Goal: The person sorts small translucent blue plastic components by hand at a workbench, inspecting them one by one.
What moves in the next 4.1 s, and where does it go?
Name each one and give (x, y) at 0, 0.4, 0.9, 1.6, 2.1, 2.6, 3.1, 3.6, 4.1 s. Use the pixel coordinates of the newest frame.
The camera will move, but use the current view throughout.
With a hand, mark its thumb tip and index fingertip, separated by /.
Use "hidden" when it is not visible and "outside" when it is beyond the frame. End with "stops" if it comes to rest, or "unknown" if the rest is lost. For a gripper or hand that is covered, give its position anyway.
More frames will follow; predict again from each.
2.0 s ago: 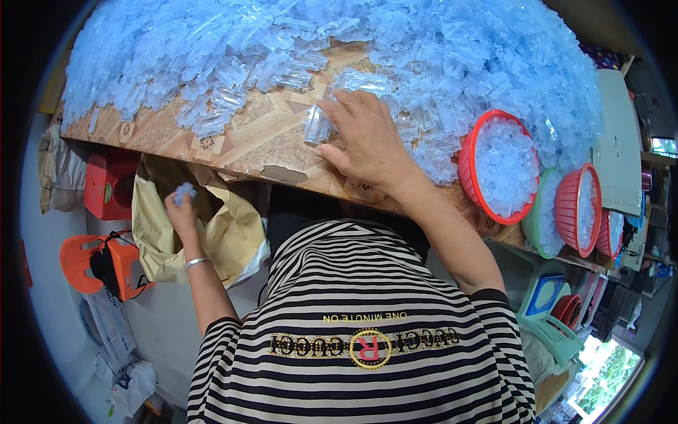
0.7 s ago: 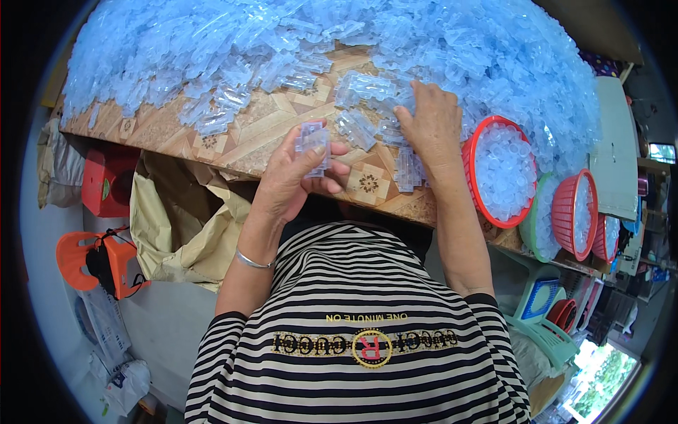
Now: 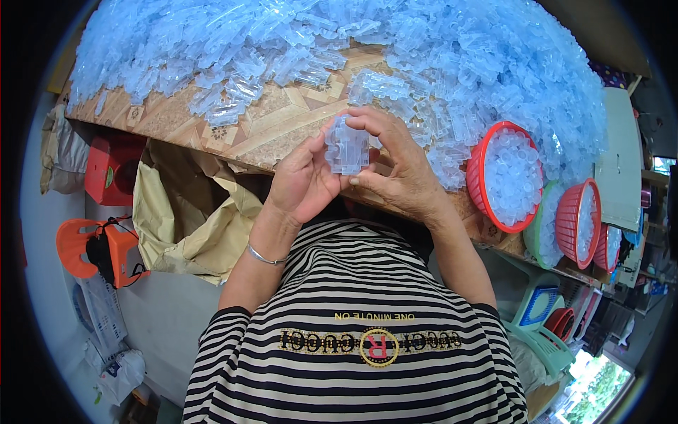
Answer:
bunch of translucent blue plastic pieces: (346, 146) (349, 150) (317, 138) (325, 140) (324, 140) (324, 137) (348, 139) (354, 145) (356, 153)
left hand: (322, 131)/(351, 115) (324, 139)/(344, 118) (300, 130)/(318, 111) (307, 133)/(326, 115) (306, 131)/(326, 114) (305, 129)/(325, 113) (318, 134)/(341, 113) (326, 137)/(350, 116) (331, 139)/(356, 119)
right hand: (356, 181)/(352, 123) (356, 179)/(354, 127) (403, 88)/(409, 67) (402, 102)/(400, 94) (409, 82)/(408, 68) (404, 71)/(399, 65) (352, 153)/(347, 107) (358, 182)/(360, 114) (355, 191)/(351, 121)

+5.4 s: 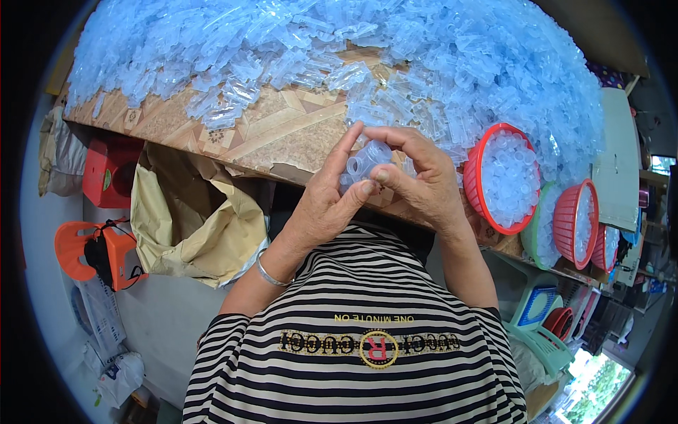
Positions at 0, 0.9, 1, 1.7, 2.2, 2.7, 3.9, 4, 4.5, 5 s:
bunch of translucent blue plastic pieces: (364, 166) (360, 160) (362, 164) (377, 179) (385, 183) (381, 183) hidden hidden hidden hidden
bunch of translucent blue plastic pieces: (347, 76) (347, 76) (347, 76) (347, 76) (347, 76) (347, 76) (351, 80) (349, 80) (313, 191) (326, 147)
left hand: (374, 183)/(357, 127) (360, 166)/(363, 147) (365, 169)/(366, 149) (382, 194)/(379, 164) (383, 199)/(387, 168) (376, 200)/(382, 172) (217, 195)/(215, 193) (214, 195)/(213, 194) (311, 176)/(330, 161) (313, 143)/(325, 120)
right hand: (374, 176)/(373, 137) (490, 152)/(494, 142) (487, 151)/(492, 141) (402, 190)/(402, 174) (394, 180)/(379, 162) (386, 180)/(375, 167) (371, 86)/(367, 72) (373, 87)/(369, 73) (345, 184)/(329, 160) (392, 116)/(389, 104)

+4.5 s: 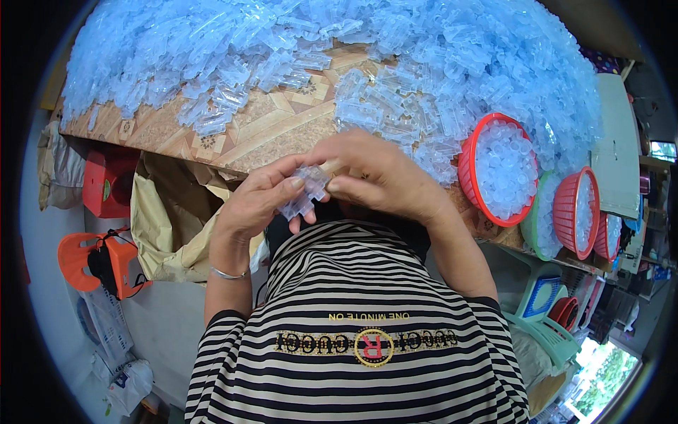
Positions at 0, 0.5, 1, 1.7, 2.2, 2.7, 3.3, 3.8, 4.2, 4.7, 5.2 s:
bunch of translucent blue plastic pieces: (304, 192) (317, 146) (296, 142) (302, 137) (322, 181) (336, 172) (313, 146) (312, 147) (308, 146) (308, 143) (323, 144)
translucent blue plastic piece: (358, 129) (358, 126) (350, 130) (355, 151) (358, 148) stops
left hand: (301, 177)/(321, 160) (302, 144)/(314, 120) (288, 144)/(293, 114) (301, 156)/(287, 123) (313, 166)/(332, 150) (330, 167)/(349, 148) (300, 145)/(315, 117) (303, 152)/(306, 110) (300, 151)/(302, 110) (296, 145)/(305, 109) (305, 145)/(314, 105)
right hand: (336, 183)/(318, 160) (382, 112)/(378, 100) (366, 132)/(364, 122) (362, 163)/(359, 142) (339, 168)/(329, 154) (392, 111)/(398, 91) (399, 108)/(400, 98) (387, 104)/(387, 87) (394, 104)/(396, 80) (399, 103)/(370, 67) (329, 187)/(317, 104)

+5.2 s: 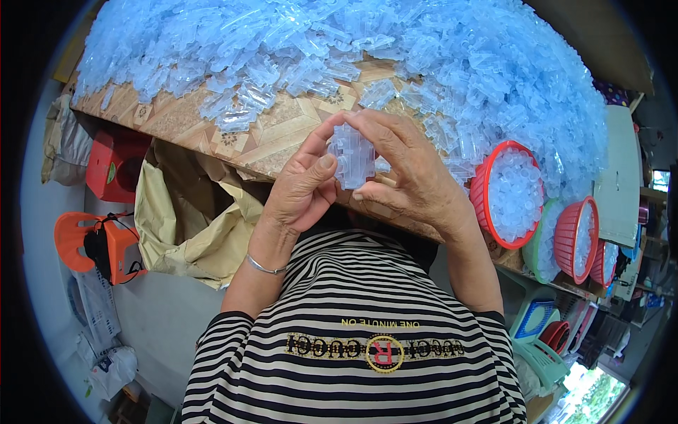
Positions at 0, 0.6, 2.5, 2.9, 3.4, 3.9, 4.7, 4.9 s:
bunch of translucent blue plastic pieces: (351, 156) (357, 165) (321, 152) (322, 151) (315, 144) (316, 136) (348, 164) (350, 166)
translucent blue plastic piece: hidden hidden hidden (314, 84) (328, 100) (335, 100) stops
left hand: (334, 156)/(342, 116) (341, 167)/(351, 120) (308, 149)/(318, 125) (310, 148)/(321, 125) (301, 144)/(308, 118) (297, 141)/(300, 110) (325, 164)/(339, 125) (327, 165)/(341, 127)
right hand: (355, 199)/(351, 117) (364, 207)/(358, 133) (363, 86)/(366, 70) (312, 75)/(322, 52) (343, 99)/(353, 94) (341, 144)/(346, 141) (352, 210)/(343, 124) unknown

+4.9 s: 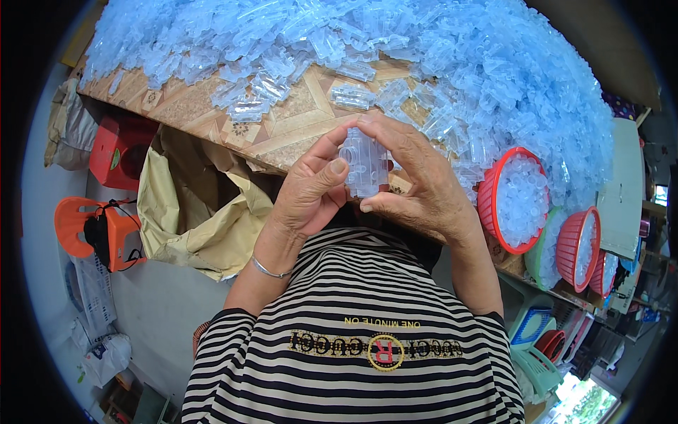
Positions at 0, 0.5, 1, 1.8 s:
bunch of translucent blue plastic pieces: (364, 163) (371, 172) (377, 160) (381, 158)
left hand: (342, 161)/(356, 123) (350, 168)/(366, 131) (359, 154)/(374, 122) (364, 149)/(378, 123)

